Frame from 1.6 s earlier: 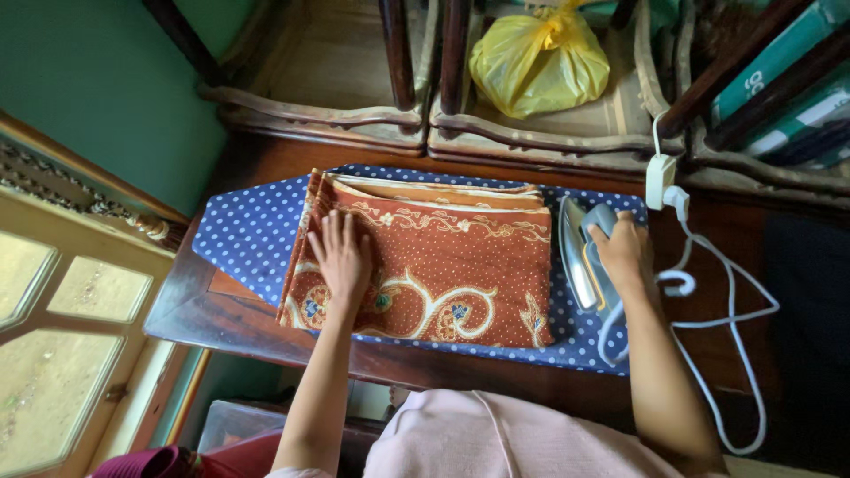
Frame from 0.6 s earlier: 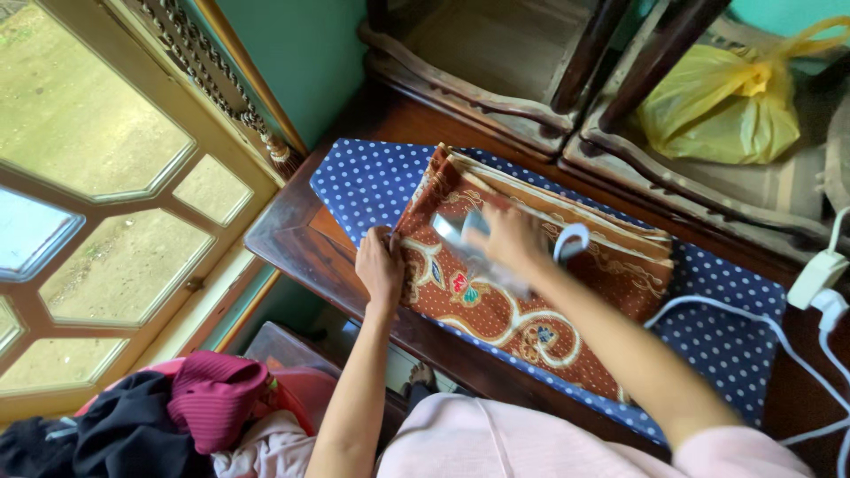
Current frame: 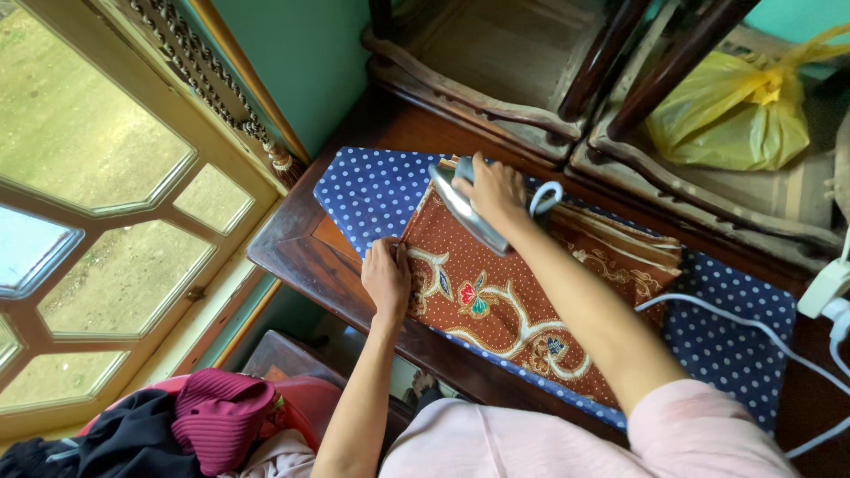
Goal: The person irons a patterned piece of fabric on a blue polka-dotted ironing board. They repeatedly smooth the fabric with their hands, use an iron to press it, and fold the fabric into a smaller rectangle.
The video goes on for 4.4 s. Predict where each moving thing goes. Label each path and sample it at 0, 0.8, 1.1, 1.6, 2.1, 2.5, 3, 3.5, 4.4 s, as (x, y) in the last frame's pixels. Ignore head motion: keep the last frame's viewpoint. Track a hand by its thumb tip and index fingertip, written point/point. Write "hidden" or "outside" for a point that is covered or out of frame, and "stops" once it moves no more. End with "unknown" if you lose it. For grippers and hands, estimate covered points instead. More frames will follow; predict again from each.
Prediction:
brown patterned batik fabric: (531, 285) (547, 295) (547, 295) (547, 295) (547, 295) (547, 295) (527, 281) (525, 295) (547, 321)
grey electric iron with white cord: (475, 210) (653, 277) (656, 333) (665, 265) (544, 316) (495, 267) (455, 312) (452, 285) (559, 236)
left hand: (402, 243)/(395, 242) (499, 201)/(495, 173) (496, 200)/(490, 172) (464, 209)/(456, 179) (428, 246)/(430, 225) (400, 273)/(385, 269) (383, 285)/(371, 274) (388, 259)/(374, 255) (483, 260)/(471, 224)
right hand: (453, 183)/(478, 160) (634, 250)/(671, 246) (651, 325)/(671, 311) (646, 247)/(674, 220) (528, 305)/(561, 304) (475, 251)/(501, 232) (433, 311)/(458, 292) (429, 276)/(454, 263) (542, 213)/(567, 189)

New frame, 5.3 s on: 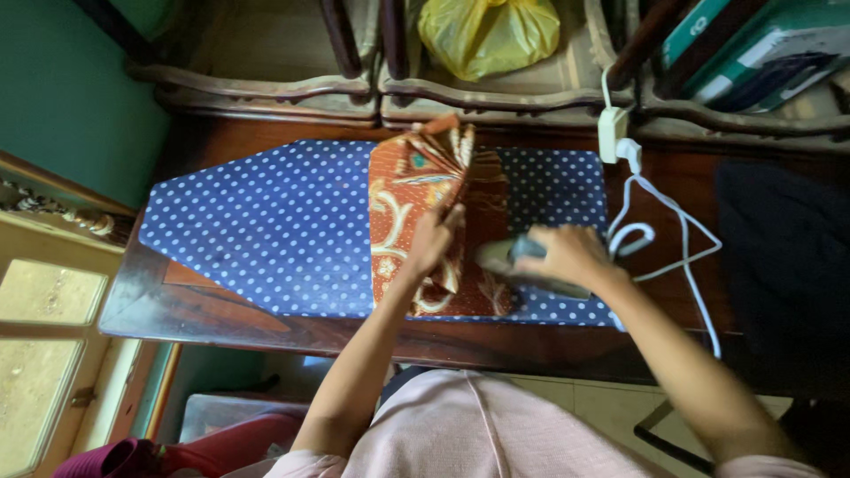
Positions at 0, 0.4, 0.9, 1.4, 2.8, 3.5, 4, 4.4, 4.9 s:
brown patterned batik fabric: (432, 219) (453, 228) (455, 235) (459, 229) (459, 229) (466, 234) (501, 303) (744, 377) outside
grey electric iron with white cord: (535, 263) (572, 229) (580, 230) (457, 273) (481, 181) (596, 197) stops
left hand: (460, 207)/(456, 185) (511, 253)/(510, 231) (504, 214)/(509, 188) (387, 311)/(387, 285) (419, 220)/(400, 196) (396, 224)/(378, 215) (429, 268)/(428, 254) (594, 297)/(589, 266) (791, 277)/(779, 237)
right hand: (519, 267)/(533, 251) (553, 207)/(583, 190) (570, 201)/(594, 192) (438, 268)/(444, 232) (463, 164)/(484, 142) (503, 213)/(531, 198) (504, 278)/(519, 243) (683, 316)/(704, 277) outside

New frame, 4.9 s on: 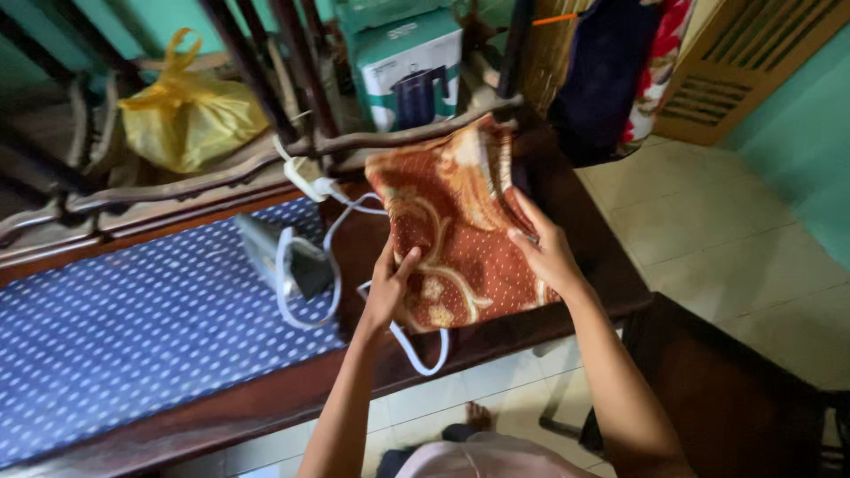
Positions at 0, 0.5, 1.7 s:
brown patterned batik fabric: (458, 228) (514, 207) (475, 312)
left hand: (417, 248)/(409, 220) (461, 253)/(448, 221) outside
right hand: (509, 232)/(513, 191) (545, 235)/(555, 199) (269, 457)/(260, 456)

